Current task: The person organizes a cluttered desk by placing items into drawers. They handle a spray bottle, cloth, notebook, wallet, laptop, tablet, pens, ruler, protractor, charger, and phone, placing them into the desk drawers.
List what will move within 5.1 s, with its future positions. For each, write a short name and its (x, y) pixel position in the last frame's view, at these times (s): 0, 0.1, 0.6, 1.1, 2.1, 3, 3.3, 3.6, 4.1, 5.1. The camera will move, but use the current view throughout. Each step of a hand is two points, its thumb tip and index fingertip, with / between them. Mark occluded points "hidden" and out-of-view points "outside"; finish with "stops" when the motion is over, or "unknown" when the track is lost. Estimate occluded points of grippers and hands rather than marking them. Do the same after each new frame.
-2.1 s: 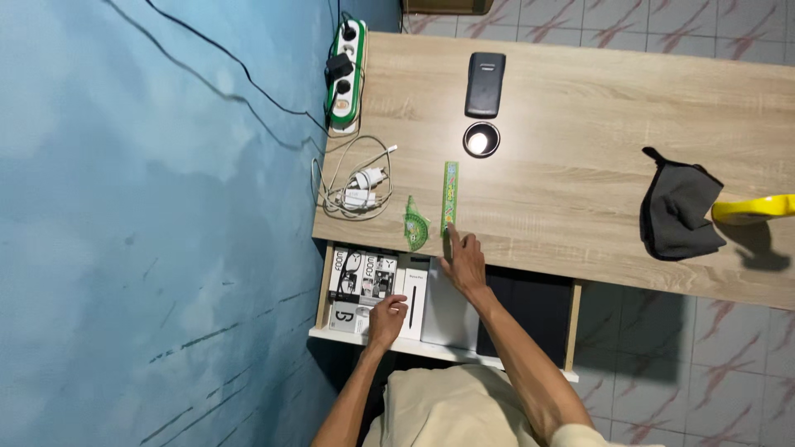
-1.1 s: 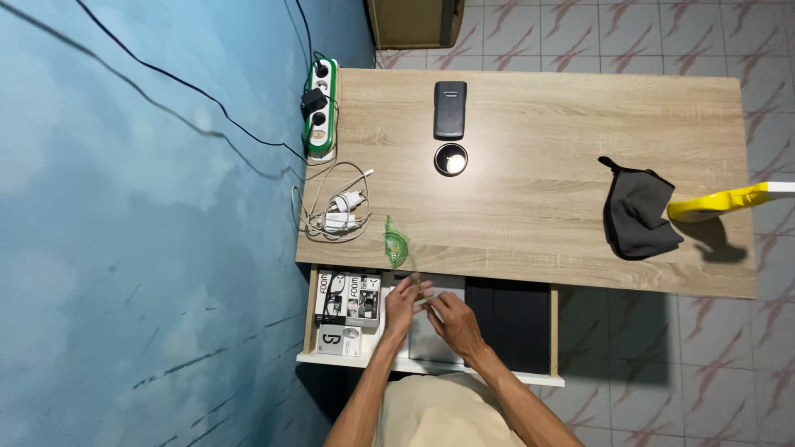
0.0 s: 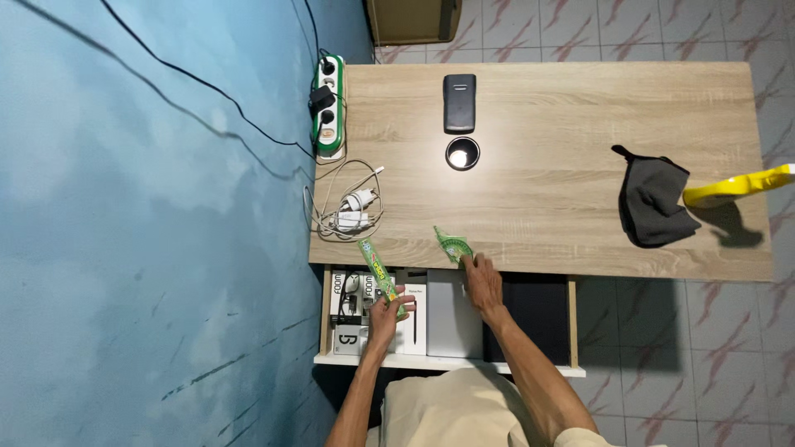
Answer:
green patterned ruler: (381, 278) (387, 277) (388, 274) (391, 272) (418, 260) (398, 271) (406, 264) (418, 258) (419, 256) (408, 263)
green protractor: (458, 251) (461, 250) (492, 229) (489, 245) stops
green set square: (447, 243) (447, 243) (443, 245) (445, 247) (446, 257) (441, 255) (448, 262) (433, 274) (431, 276) (420, 287)
left hand: (398, 298)/(404, 289) (403, 296)/(410, 287) (405, 294)/(412, 286) (405, 292)/(403, 277) (425, 283)/(425, 269) (404, 290)/(404, 276) (412, 284)/(411, 272) (415, 278)/(418, 264) (426, 282)/(424, 265) (416, 287)/(413, 270)
right hand: (471, 273)/(464, 255) (474, 272)/(466, 257) (480, 256)/(488, 240) (463, 273)/(461, 260) (460, 285)/(460, 273) (462, 273)/(456, 261) (453, 276)/(448, 258) (455, 298)/(440, 277) (463, 303)/(452, 273) (460, 249)/(480, 239)

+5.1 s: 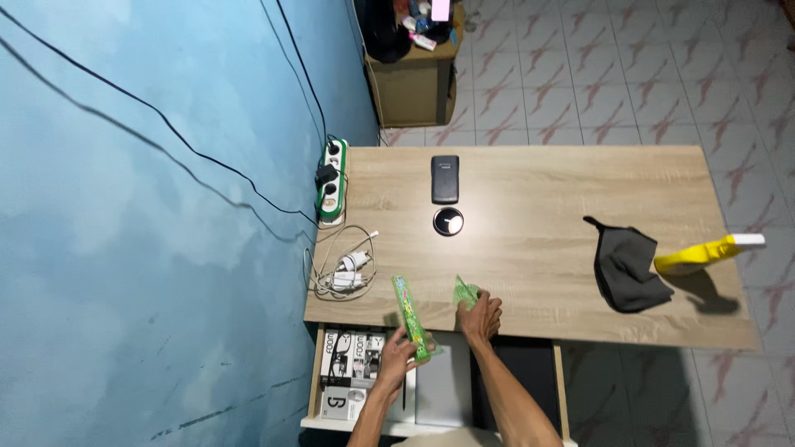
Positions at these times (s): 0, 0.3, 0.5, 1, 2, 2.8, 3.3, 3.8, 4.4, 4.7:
green patterned ruler: (410, 318) (408, 317) (408, 318) (427, 313) (422, 319) (415, 321) (410, 325) (406, 326) (416, 326) (412, 333)
green protractor: (468, 296) (468, 296) (468, 296) (468, 296) (468, 296) (473, 298) (483, 316) (471, 321) (427, 347) (421, 352)
green set square: (422, 343) (423, 343) (425, 344) (440, 339) (433, 345) (428, 346) (425, 351) (424, 351) hidden hidden
green set square: (465, 292) (461, 292) (460, 298) (441, 335) (413, 367) (414, 359) (411, 350) (409, 351) hidden hidden
left hand: (417, 342)/(415, 325) (414, 341)/(412, 324) (414, 343)/(413, 327) (434, 341)/(431, 321) (431, 350)/(430, 327) (422, 350)/(416, 326) (419, 352)/(414, 331) (416, 354)/(413, 334) (424, 360)/(421, 338) (419, 363)/(416, 344)
right hand: (462, 305)/(480, 294) (459, 306)/(476, 295) (464, 301)/(467, 302) (458, 329)/(455, 328) (436, 340)/(447, 319) (469, 318)/(481, 298) (484, 326)/(505, 312) (477, 325)/(478, 326) (433, 355)/(440, 340) (425, 361)/(433, 351)

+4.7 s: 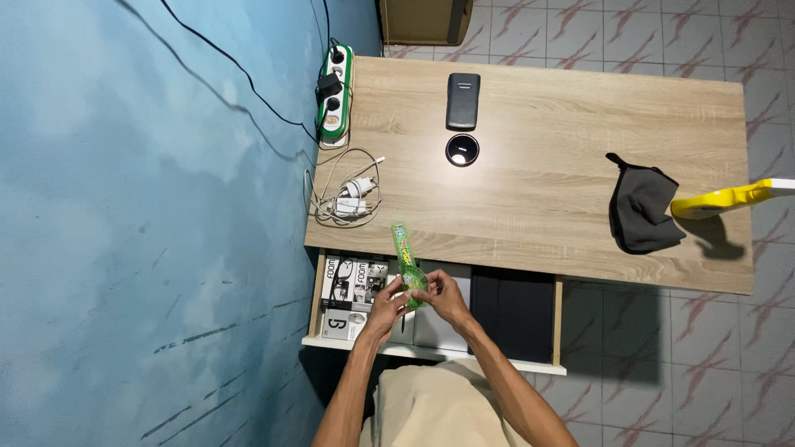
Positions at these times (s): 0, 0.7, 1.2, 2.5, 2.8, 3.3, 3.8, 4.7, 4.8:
green patterned ruler: (406, 264) (403, 291) (398, 300) stops
green protractor: (415, 284) (405, 309) (400, 318) stops
large white charger with cable: (348, 207) (348, 207) (348, 207) (356, 213) (368, 220) (400, 209) (481, 207) (543, 204) (548, 199)
small white charger with cable: (358, 187) (358, 187) (358, 187) (358, 187) (356, 191) (388, 204) (393, 189) (441, 210) (440, 211)
left hand: (408, 294)/(406, 276) (399, 315)/(395, 294) (392, 327)/(390, 311) (345, 227)/(349, 206) (367, 238)/(362, 215) (387, 221)/(387, 210) (346, 191)/(350, 194) (442, 230)/(439, 213) (441, 223)/(436, 207)
right hand: (415, 293)/(422, 283) (423, 303)/(420, 292) (438, 313)/(435, 304) (449, 262)/(450, 241) (447, 261)/(449, 243) (394, 211)/(391, 212) (478, 213)/(478, 213) (541, 208)/(534, 206) (553, 205)/(536, 202)

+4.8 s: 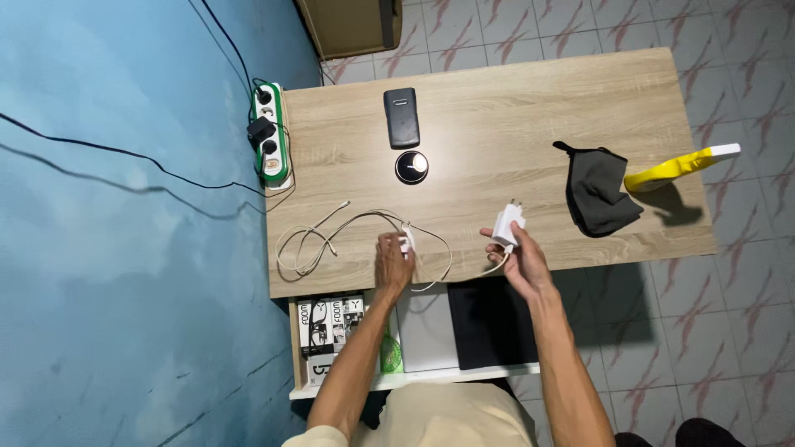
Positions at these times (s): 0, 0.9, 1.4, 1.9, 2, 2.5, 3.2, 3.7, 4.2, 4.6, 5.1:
large white charger with cable: (508, 225) (557, 198) (373, 194) (408, 210) (416, 215) (403, 231) (445, 185) (481, 219) (494, 274) (479, 315) (482, 337)
left hand: (411, 251)/(403, 235) (340, 185)/(341, 183) (353, 195)/(354, 178) (350, 241)/(364, 220) (315, 258)/(326, 232) (217, 232)/(192, 205) (297, 253)/(280, 191) (362, 249)/(365, 236) (463, 312)/(469, 298) (471, 325)/(470, 339) (467, 311)/(473, 303)
right hand: (516, 224)/(500, 222) (553, 200)/(536, 207) (362, 216)/(357, 187) (401, 234)/(385, 202) (411, 234)/(396, 207) (389, 242)/(388, 221) (430, 200)/(437, 177) (483, 226)/(464, 214) (490, 274)/(479, 275) (506, 319)/(536, 291) (479, 331)/(474, 319)

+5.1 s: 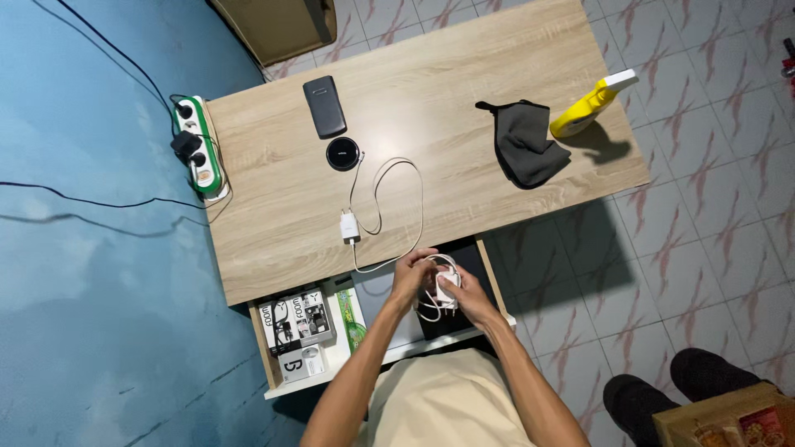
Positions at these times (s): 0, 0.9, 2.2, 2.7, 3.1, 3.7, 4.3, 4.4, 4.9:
large white charger with cable: (447, 286) (449, 233) (453, 235) (454, 238) stops
black phone-like power bank: (325, 107) (325, 107) (325, 107) (325, 107) (325, 107) (325, 107) (323, 81) (321, 76) (354, 255)
left hand: (429, 264)/(434, 255) (426, 238)/(424, 243) (419, 239)/(415, 235) (414, 230)/(412, 229) (378, 232)/(375, 228) (353, 134)/(319, 125) (347, 104)/(310, 102) (334, 91)/(318, 99) (349, 267)/(336, 262)
right hand: (439, 278)/(435, 269) (441, 235)/(449, 221) (459, 215)/(460, 217) (457, 226)/(463, 228) (459, 232)/(464, 225) (416, 177)/(431, 154) (414, 189)/(428, 157) (414, 187)/(428, 155) (421, 201)/(434, 163)

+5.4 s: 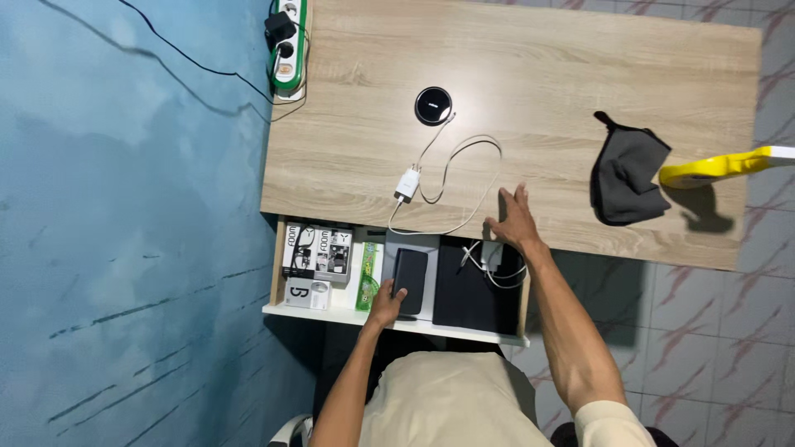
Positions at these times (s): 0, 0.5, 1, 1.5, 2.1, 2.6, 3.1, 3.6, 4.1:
small white charger with cable: (407, 185) (407, 185) (414, 186) (375, 220) (369, 250) (351, 197) (320, 179) (368, 204) (371, 240)
black phone-like power bank: (409, 282) (422, 291) (415, 296) stops
left hand: (406, 289)/(394, 279) (414, 304)/(402, 288) (385, 278)/(383, 266) (377, 213)/(379, 206) (358, 261)/(382, 238) (350, 203)/(343, 181) (318, 188)/(304, 170) (373, 218)/(362, 181) (368, 243)/(390, 223)
right hand: (486, 222)/(503, 188) (466, 202)/(475, 176) (400, 199)/(430, 192) (390, 231)/(393, 217) (447, 196)/(442, 193) (387, 251)/(382, 240) (418, 237)/(411, 233) (398, 216)/(401, 224) (424, 192)/(425, 186)

